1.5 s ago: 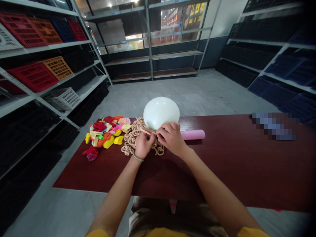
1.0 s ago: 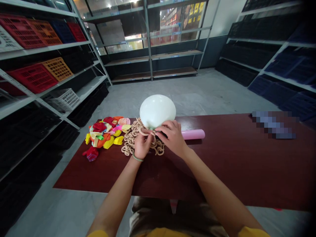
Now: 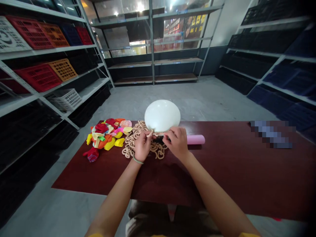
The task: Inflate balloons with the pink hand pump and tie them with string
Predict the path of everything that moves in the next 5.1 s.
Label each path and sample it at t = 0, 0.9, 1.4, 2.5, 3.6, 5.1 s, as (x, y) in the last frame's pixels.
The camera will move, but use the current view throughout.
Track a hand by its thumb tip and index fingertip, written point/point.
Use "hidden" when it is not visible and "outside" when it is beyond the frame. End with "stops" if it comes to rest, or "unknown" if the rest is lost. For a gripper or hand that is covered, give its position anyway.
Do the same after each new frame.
white balloon: (162, 116) (143, 88) hidden hidden hidden hidden
yellow balloon: (119, 142) (119, 142) (119, 142) (137, 130) (127, 128) (138, 130)
pink hand pump: (192, 140) (192, 140) (192, 140) (178, 141) (166, 142) (164, 142)
thick tan string: (137, 139) (148, 138) stops
left hand: (151, 134)/(152, 134) (149, 125)/(150, 120) (118, 147)/(119, 141) (131, 124)/(139, 127) (139, 130)/(131, 120) (146, 130)/(149, 127)
right hand: (167, 135)/(165, 135) (166, 135)/(162, 132) (144, 157)/(140, 155) (175, 143)/(174, 134) (172, 147)/(170, 134) (168, 148)/(168, 135)

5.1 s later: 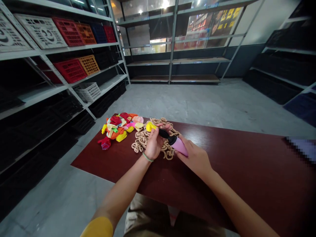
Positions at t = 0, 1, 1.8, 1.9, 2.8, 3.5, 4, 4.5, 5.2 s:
yellow balloon: (151, 126) (129, 123) (128, 118) (135, 117) (127, 123) (133, 115) (112, 126) (118, 121) (114, 123)
left hand: (158, 128)/(161, 125) (142, 126)/(144, 130) (145, 125)/(146, 129) (149, 125)/(151, 129) (146, 126)/(148, 129) (152, 126)/(152, 131) (135, 125)/(135, 128) stops

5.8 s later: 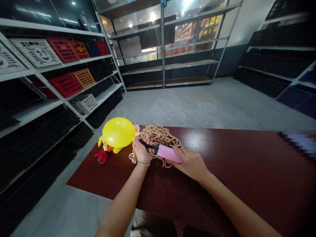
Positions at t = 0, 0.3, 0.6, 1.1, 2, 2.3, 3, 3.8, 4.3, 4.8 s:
yellow balloon: (119, 132) (95, 145) (119, 133) (96, 140) (99, 148) (113, 132) (107, 131) (108, 133) (103, 142) (97, 145)
pink hand pump: (163, 151) (167, 150) (165, 153) (170, 149) (168, 150) (168, 149) (168, 151) (169, 152) (168, 150) (180, 142)
left hand: (139, 136)/(140, 139) (123, 135)/(124, 138) (140, 137)/(143, 141) (128, 135)/(129, 138) (130, 138)/(132, 141) (143, 136)/(145, 139) (145, 137)/(148, 142) (144, 139)/(149, 143) (135, 138)/(140, 140) (126, 136)/(131, 139)
right hand: (173, 159)/(173, 148) (181, 156)/(180, 145) (174, 159)/(174, 149) (182, 155)/(181, 145) (180, 155)/(179, 145) (179, 155)/(178, 145) (177, 157)/(177, 147) (176, 157)/(176, 146) (179, 158)/(178, 144) (188, 150)/(189, 137)

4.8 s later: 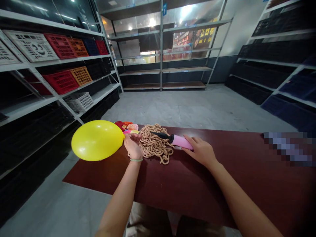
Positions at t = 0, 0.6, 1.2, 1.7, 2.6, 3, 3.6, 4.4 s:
yellow balloon: (98, 140) (116, 120) (153, 113) (162, 120) (172, 119) (172, 117) (175, 117) (171, 124)
pink hand pump: (177, 140) (177, 145) (194, 147) stops
left hand: (126, 133)/(131, 136) (141, 130)/(144, 137) (155, 135)/(153, 146) (157, 141)/(152, 144) (155, 135)/(156, 143) (154, 135)/(154, 139) (153, 136)/(153, 137) (157, 139)/(156, 140)
right hand: (184, 147)/(185, 136) (182, 149)/(182, 137) (171, 140)/(160, 136) (157, 138)/(148, 132) (163, 135)/(155, 132) (163, 135)/(156, 132) (166, 135)/(157, 132) (169, 159)/(168, 158)

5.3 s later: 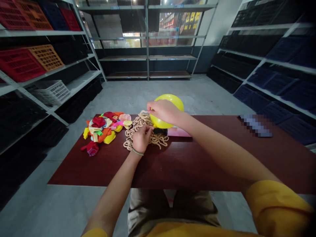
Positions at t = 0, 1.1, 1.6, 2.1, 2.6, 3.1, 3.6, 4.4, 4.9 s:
yellow balloon: (167, 110) (155, 106) (139, 103) (138, 105) (143, 104) (148, 105) (145, 105) (150, 106) (155, 108)
thick tan string: (144, 128) (147, 135) stops
left hand: (152, 128)/(152, 129) (148, 124)/(148, 125) (148, 124)/(147, 125) (147, 124)/(147, 125) (143, 121)/(142, 123) (148, 124)/(151, 122) (149, 124)/(150, 127) (153, 129)/(153, 131) (150, 125)/(153, 130)
right hand: (152, 111)/(151, 113) (156, 120)/(156, 121) (155, 119)/(154, 120) (153, 118)/(151, 118) (151, 120)/(151, 120) (151, 120)/(150, 120) (150, 120)/(150, 118) (148, 125)/(148, 123) (155, 122)/(150, 120)

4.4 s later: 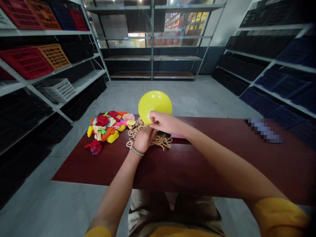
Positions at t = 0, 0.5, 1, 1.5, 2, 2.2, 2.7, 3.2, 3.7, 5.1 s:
yellow balloon: (155, 107) (159, 109) (159, 108) (159, 108) (160, 109) (161, 108) (157, 108) (153, 107) (154, 108) (164, 110)
right hand: (152, 125)/(152, 123) (160, 123)/(154, 121) (162, 124)/(160, 125) (165, 128)/(162, 128) (165, 129)/(162, 130) (164, 130)/(162, 131) (163, 130)/(161, 131) (164, 130)/(163, 131) (164, 133)/(162, 133) (167, 130)/(163, 129)

